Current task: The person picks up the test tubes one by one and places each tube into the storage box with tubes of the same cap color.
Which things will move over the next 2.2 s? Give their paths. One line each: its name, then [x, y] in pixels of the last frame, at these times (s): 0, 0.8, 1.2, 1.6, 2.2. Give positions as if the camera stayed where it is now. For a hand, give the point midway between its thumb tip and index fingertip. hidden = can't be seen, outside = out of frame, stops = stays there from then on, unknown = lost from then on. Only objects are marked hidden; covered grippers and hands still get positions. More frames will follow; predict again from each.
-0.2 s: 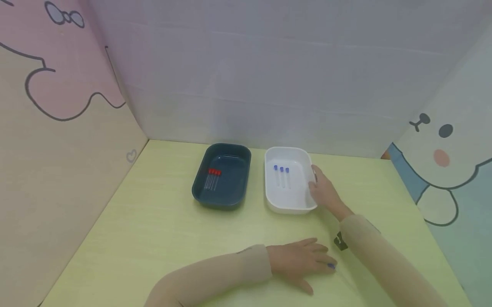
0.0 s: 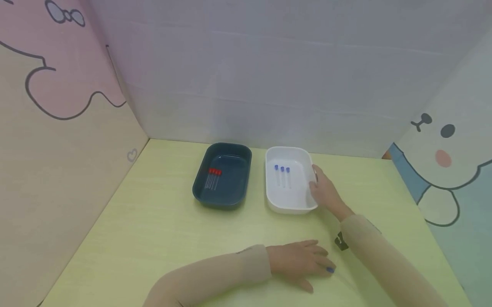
clear test tube with blue cap: [342, 280] [306, 264] [288, 254] [285, 250] [282, 258]
left hand: [320, 285] [285, 268] [268, 255] [266, 253] [273, 243]

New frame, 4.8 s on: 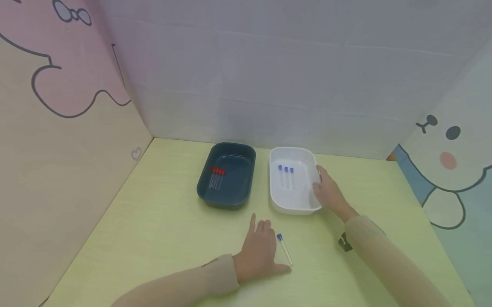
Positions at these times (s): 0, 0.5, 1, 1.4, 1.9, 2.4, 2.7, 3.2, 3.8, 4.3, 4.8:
clear test tube with blue cap: [285, 250] [286, 254] [292, 245] [299, 231] [305, 190] [306, 170] [304, 168] [300, 173] [298, 176] [298, 179] [297, 180]
left hand: [278, 254] [283, 254] [294, 247] [300, 232] [305, 192] [308, 171] [306, 168] [301, 173] [300, 178] stops

